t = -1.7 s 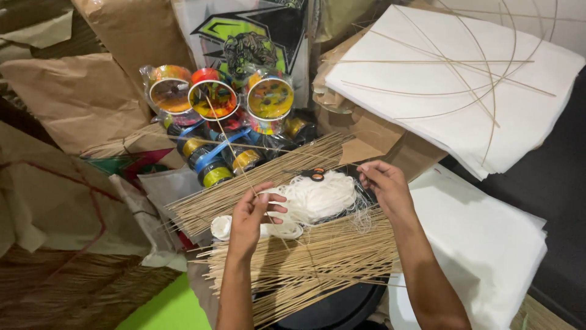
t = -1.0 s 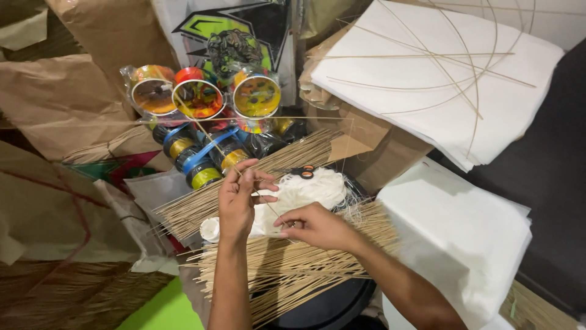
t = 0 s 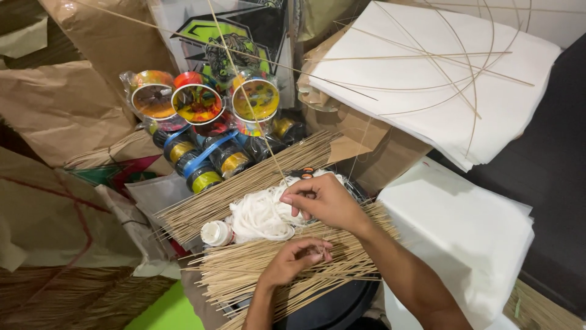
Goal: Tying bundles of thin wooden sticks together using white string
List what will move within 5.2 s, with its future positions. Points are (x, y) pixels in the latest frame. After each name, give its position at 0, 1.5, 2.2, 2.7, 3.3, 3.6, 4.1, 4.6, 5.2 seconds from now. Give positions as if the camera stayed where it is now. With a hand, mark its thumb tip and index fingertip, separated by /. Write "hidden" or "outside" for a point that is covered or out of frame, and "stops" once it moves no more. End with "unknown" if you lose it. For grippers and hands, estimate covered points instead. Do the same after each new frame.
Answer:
crossed bamboo stick kite frame: (244, 87) (249, 135) (259, 154) (263, 167) (294, 179) (293, 180) (295, 180) (290, 178) (289, 167)
thin white string strand: (316, 229) (277, 211) (298, 232) (269, 234) (234, 236) (204, 231) (169, 220) (179, 205) hidden
left hand: (320, 256)/(331, 247) (264, 204)/(267, 200) (272, 177)/(281, 187) (277, 188)/(286, 197) (207, 214)/(211, 211) (170, 209)/(172, 204) (125, 201)/(136, 203) (134, 174)/(143, 177) (198, 207)/(203, 177)
right hand: (284, 199)/(281, 204) (289, 228)/(283, 228) (298, 227)/(295, 222) (248, 146)/(247, 147) (279, 163)/(277, 166) (279, 170)/(279, 170) (277, 169)/(284, 175) (274, 170)/(280, 176) (278, 147)/(276, 147)

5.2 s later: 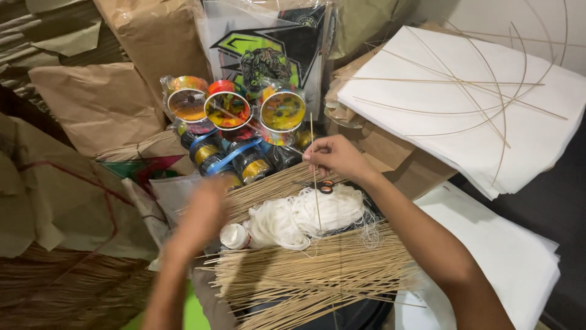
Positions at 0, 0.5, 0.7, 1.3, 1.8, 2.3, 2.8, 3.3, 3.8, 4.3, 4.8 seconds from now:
crossed bamboo stick kite frame: (315, 179) (315, 165) (320, 161) (302, 141) (234, 120) (218, 111) (240, 128) (232, 140) (223, 143) (189, 146) (217, 181)
thin white string strand: hidden hidden hidden hidden hidden (322, 259) (338, 242) (349, 225) (358, 212) stops
left hand: (223, 209)/(230, 181) outside/(346, 298) (318, 321)/(322, 308) (318, 235)/(329, 238) (291, 209)/(304, 209) (280, 213)/(293, 213) (279, 230)/(292, 232) (267, 240)/(280, 242) (262, 240)/(275, 242) (240, 239)/(254, 237) (255, 253)/(266, 251)
right hand: (306, 158)/(304, 159) (303, 135)/(305, 142) (309, 129)/(311, 136) (315, 115)/(312, 98) (421, 170)/(426, 160) (324, 268)/(322, 273) (348, 242)/(345, 243) (362, 216)/(360, 216) (371, 198)/(369, 199) (371, 191)/(370, 190) (371, 204)/(369, 207)

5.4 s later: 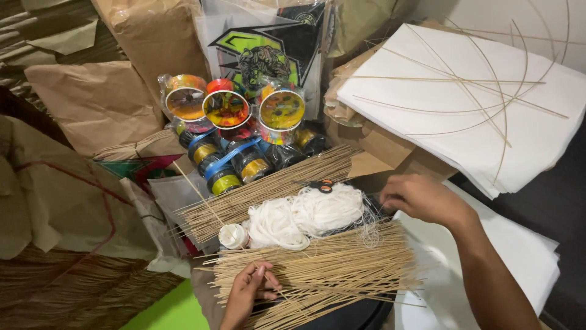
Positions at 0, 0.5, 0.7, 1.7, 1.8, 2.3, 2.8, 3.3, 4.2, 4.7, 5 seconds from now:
crossed bamboo stick kite frame: (224, 225) (227, 226) (228, 233) (247, 249) (244, 247) (249, 225) (240, 224) (234, 227) (237, 226) (244, 226) (244, 225)
thin white string strand: (371, 211) (365, 202) (371, 194) (354, 178) (354, 179) (356, 187) (334, 186) (337, 171) (336, 188) (375, 188) (418, 174)
left hand: (263, 269)/(272, 268) (259, 261)/(268, 263) (269, 268)/(278, 270) (290, 280)/(279, 302) (278, 273)/(281, 281) (349, 198)/(357, 186) (340, 183)/(337, 185) (291, 165)/(289, 171) (330, 185)/(325, 187) (383, 235)/(385, 180) (363, 208)/(367, 222)
right hand: (387, 203)/(386, 208) (368, 199)/(370, 200) (378, 188)/(378, 189) (358, 164)/(353, 162) (359, 165)/(354, 162) (363, 169)/(356, 178) (329, 201)/(333, 165) (390, 182)/(384, 178) (334, 202)/(333, 152) (399, 153)/(377, 163) outside/(554, 135)

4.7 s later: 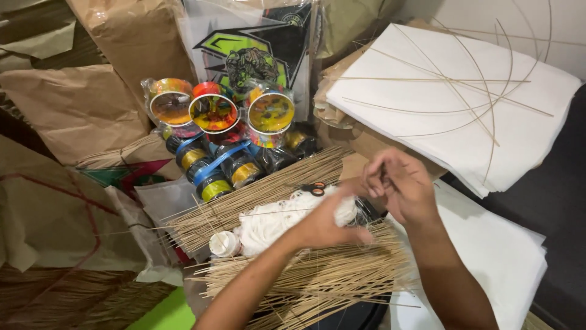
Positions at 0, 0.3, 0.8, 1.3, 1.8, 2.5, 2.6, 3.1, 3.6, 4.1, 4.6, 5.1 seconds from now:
thin white string strand: (366, 192) (409, 178) (361, 221) (371, 192) (363, 204) (362, 214) (363, 213) (356, 219) (384, 198) (384, 195) (395, 190) (393, 187)
left hand: (375, 242)/(376, 184) (355, 214)/(360, 227) (363, 223)/(362, 235) (311, 212)/(316, 226) (312, 228)/(316, 243) (336, 226)/(336, 241) (337, 224)/(338, 239) (356, 215)/(358, 228) (322, 274)/(320, 238) (310, 281)/(312, 282) (310, 285)/(318, 282) (311, 289)/(321, 274)
right hand: (390, 157)/(368, 167) (581, 151)/(544, 138) (361, 255)/(349, 183) (422, 167)/(419, 166) (411, 178)/(407, 172) (385, 198)/(386, 197) (388, 201)/(388, 199) (360, 234)/(339, 200) (431, 162)/(416, 172) (422, 175)/(418, 177) (447, 170)/(438, 165) (431, 165)/(425, 159)

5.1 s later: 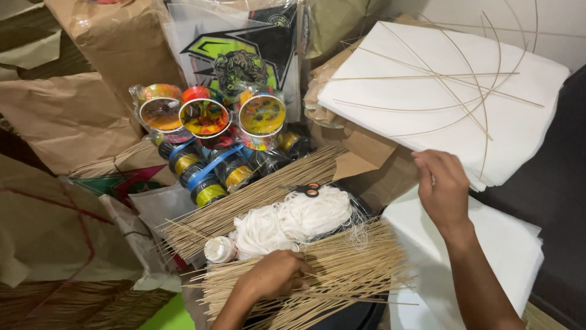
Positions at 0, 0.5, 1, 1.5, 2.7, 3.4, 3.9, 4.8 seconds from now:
thin white string strand: (385, 183) (376, 192) (372, 193) (375, 208) (347, 253) (332, 216) (329, 211) (319, 200)
left hand: (307, 289)/(317, 274) (312, 287)/(316, 273) (313, 289)/(316, 270) (311, 282)/(316, 273) (301, 277)/(315, 281) (317, 295)/(320, 293) (315, 251)/(313, 250) (298, 190)/(307, 188)
right hand: (421, 160)/(415, 154) (401, 175)/(395, 175) (390, 179)/(386, 178) (404, 199)/(396, 194) (351, 262)/(351, 263) (332, 218)/(330, 219) (330, 215)/(328, 214) (328, 208)/(327, 207)

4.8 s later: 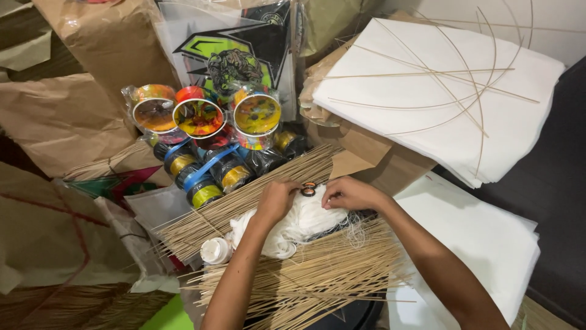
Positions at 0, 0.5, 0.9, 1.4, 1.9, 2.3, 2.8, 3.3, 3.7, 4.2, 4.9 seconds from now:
thin white string strand: (316, 200) (316, 197) (313, 192) (314, 191) (308, 185) (309, 189) (311, 190) (315, 189) (311, 189) stops
right hand: (325, 208)/(324, 207) (331, 203)/(324, 206) (323, 197)/(319, 198) (326, 196)/(325, 197) (317, 188)/(318, 190) (322, 193)/(322, 196) (325, 196)/(324, 198) (330, 192)/(326, 192) (325, 192)/(317, 195) (320, 189)/(319, 191) (317, 189)/(320, 188)

